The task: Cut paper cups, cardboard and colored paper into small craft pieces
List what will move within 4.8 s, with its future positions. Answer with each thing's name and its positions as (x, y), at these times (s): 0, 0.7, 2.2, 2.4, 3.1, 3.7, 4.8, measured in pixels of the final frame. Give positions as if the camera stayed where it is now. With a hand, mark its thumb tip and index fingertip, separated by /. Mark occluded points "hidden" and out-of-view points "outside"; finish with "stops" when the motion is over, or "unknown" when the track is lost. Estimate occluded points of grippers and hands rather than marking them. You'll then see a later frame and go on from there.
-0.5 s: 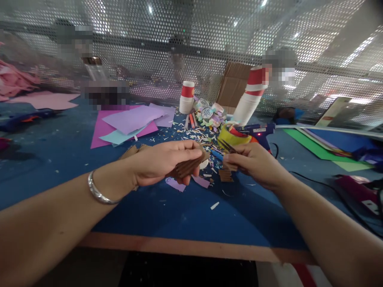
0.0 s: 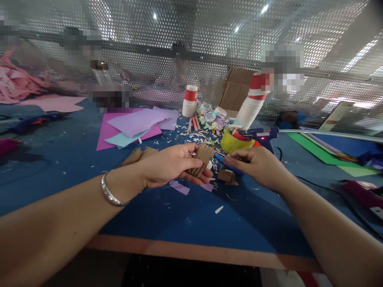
small dark-handled thread snips: (238, 157) (229, 150) hidden hidden hidden (233, 156) (222, 163)
brown corrugated cardboard strip: (201, 159) (204, 151) (215, 154) (216, 155) (207, 146) (211, 159) (210, 168)
left hand: (209, 163)/(211, 161) (210, 156)/(209, 152) (218, 166)/(194, 154) (222, 170)/(195, 157) (209, 155)/(191, 142) (209, 165)/(207, 163) (222, 172)/(214, 178)
right hand: (222, 162)/(231, 171) (224, 152)/(223, 163) (219, 158)/(228, 180) (219, 159)/(226, 181) (226, 154)/(228, 176) (220, 158)/(223, 162) (216, 175)/(224, 181)

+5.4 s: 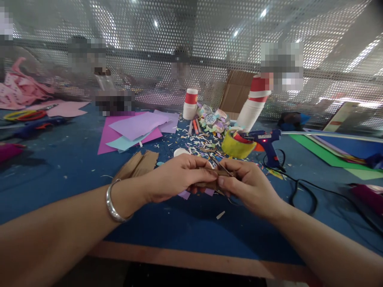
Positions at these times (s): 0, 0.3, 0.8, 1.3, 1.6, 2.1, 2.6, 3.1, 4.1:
small dark-handled thread snips: (223, 167) (222, 168) (220, 178) (230, 170) (236, 158) (229, 156) (226, 155) (222, 158) (222, 161)
brown corrugated cardboard strip: (208, 180) (209, 182) (204, 187) (198, 157) (200, 160) (211, 157) (211, 154) (212, 159) (213, 163)
left hand: (221, 176)/(214, 183) (219, 176)/(213, 184) (218, 190)/(206, 193) (211, 166)/(205, 163) (213, 172)/(206, 168) (217, 164)/(209, 164) (212, 160)/(205, 155) (217, 164)/(210, 162) (223, 167)/(212, 170)
right hand: (215, 181)/(223, 187) (217, 177)/(225, 187) (217, 187)/(223, 194) (223, 176)/(230, 183) (223, 161)/(227, 168) (217, 164)/(222, 172) (223, 154)/(220, 167) (219, 161)/(223, 175) (221, 164)/(231, 183)

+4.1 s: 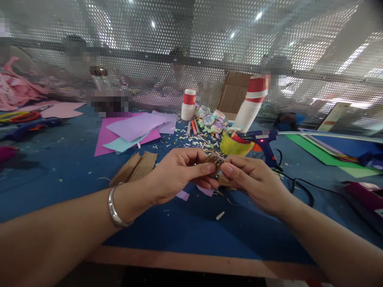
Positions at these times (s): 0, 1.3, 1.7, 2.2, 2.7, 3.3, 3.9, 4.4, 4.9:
small dark-handled thread snips: (221, 161) (223, 169) (223, 175) (221, 179) (225, 185) (239, 153) (224, 170) (232, 164) (232, 156)
brown corrugated cardboard strip: (212, 163) (209, 171) (209, 181) (205, 183) (205, 193) (202, 171) (208, 173) (205, 184) (202, 162)
left hand: (222, 167)/(212, 170) (216, 171)/(209, 179) (217, 177)/(214, 183) (216, 181)/(212, 188) (217, 188)/(207, 189) (210, 164)/(211, 171) (215, 170)/(210, 178) (216, 172)/(210, 179) (206, 160)/(200, 162)
right hand: (220, 165)/(230, 184) (216, 175)/(218, 180) (219, 180)/(220, 187) (216, 182)/(218, 191) (222, 187)/(226, 197) (230, 155)/(236, 163) (215, 173)/(214, 177) (223, 165)/(224, 170) (220, 155)/(222, 161)

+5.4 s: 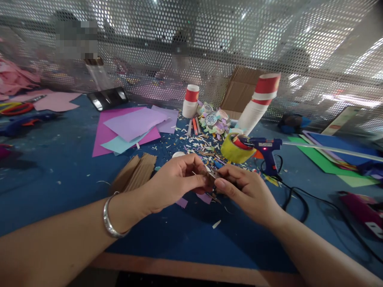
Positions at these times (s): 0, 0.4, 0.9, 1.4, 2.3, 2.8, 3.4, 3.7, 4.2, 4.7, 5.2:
small dark-handled thread snips: (215, 176) (216, 178) (221, 170) (217, 172) (218, 176) (225, 166) (215, 171) (209, 164) (242, 155) (248, 149) (245, 148)
brown corrugated cardboard strip: (207, 182) (208, 185) (203, 177) (200, 171) (207, 179) (195, 183) (194, 191) stops
left hand: (212, 180)/(205, 176) (218, 185)/(208, 184) (217, 176)/(205, 178) (210, 171)/(196, 164) (218, 179)/(200, 171) (214, 185)/(209, 180) (212, 165)/(205, 171) (207, 158)/(200, 165) (220, 182)/(218, 173) (227, 198)/(226, 184) (231, 202)/(229, 184)
right hand: (213, 179)/(217, 187) (214, 181)/(223, 195) (219, 172)/(228, 188) (213, 175)/(220, 184) (217, 177)/(225, 194) (217, 170)/(223, 179) (221, 169)/(213, 169) (231, 161)/(228, 154) (231, 162)/(232, 156) (241, 157)/(244, 157) (236, 157)/(239, 156)

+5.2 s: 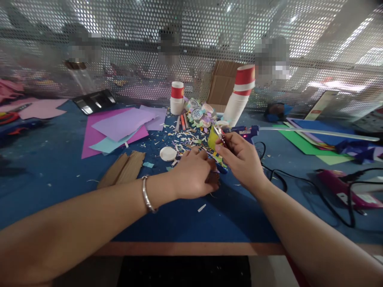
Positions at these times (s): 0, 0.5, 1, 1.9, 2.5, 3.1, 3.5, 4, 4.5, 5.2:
small dark-handled thread snips: (222, 138) (222, 137) (198, 152) (200, 156) (202, 155) (201, 158) (200, 158) (202, 153) stops
small ridged cardboard square: (213, 179) (203, 159) (186, 152) (190, 158) (193, 161) (192, 163) (194, 164) (187, 154) (193, 160) (195, 159)
left hand: (215, 189)/(213, 173) (214, 170)/(206, 158) (196, 153)/(189, 150) (200, 158)/(189, 161) (200, 159)/(190, 161) (200, 160)/(189, 164) (202, 161)/(191, 165) (195, 150)/(188, 152) (201, 157)/(193, 159) (199, 154)/(195, 156)
right hand: (215, 146)/(218, 146) (215, 146)/(216, 144) (198, 156)/(201, 160) (200, 158)/(203, 170) (201, 157)/(204, 170) (200, 157)/(211, 171) (199, 157)/(206, 171) (204, 152)/(209, 165) (201, 157)/(208, 170) (203, 155)/(211, 169)

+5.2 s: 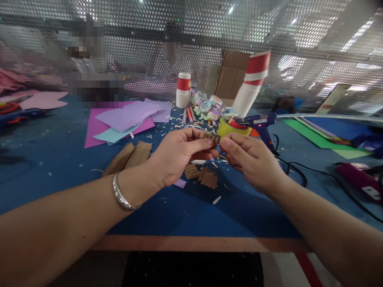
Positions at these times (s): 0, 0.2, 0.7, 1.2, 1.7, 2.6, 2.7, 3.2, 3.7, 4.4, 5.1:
small dark-handled thread snips: (219, 139) (219, 142) (217, 142) (216, 141) (214, 141) (218, 140) (218, 140) (216, 140) (214, 142) (218, 139) (224, 153)
small ridged cardboard square: (212, 141) (199, 144) (194, 183) stops
small brown cardboard piece: (205, 174) (205, 174) (205, 174) (202, 158) (201, 139) (210, 148) (211, 148) (209, 147) (206, 149) (204, 143) (209, 159)
left hand: (214, 139)/(209, 140) (207, 142)/(204, 144) (204, 174)/(204, 174) (203, 167)/(203, 166) (203, 136)/(200, 136) (212, 145)/(208, 145) (213, 145)/(208, 145) (218, 139)/(211, 145) (213, 141)/(211, 147) (216, 138)/(211, 143) (225, 161)/(212, 162)
right hand: (219, 137)/(227, 156) (224, 132)/(227, 151) (218, 136)/(225, 150) (215, 141)/(222, 152) (216, 140)/(221, 152) (219, 140)/(225, 157) (220, 139)/(225, 158) (215, 141)/(218, 156) (213, 143)/(216, 157) (221, 137)/(225, 152) (217, 159)/(218, 163)

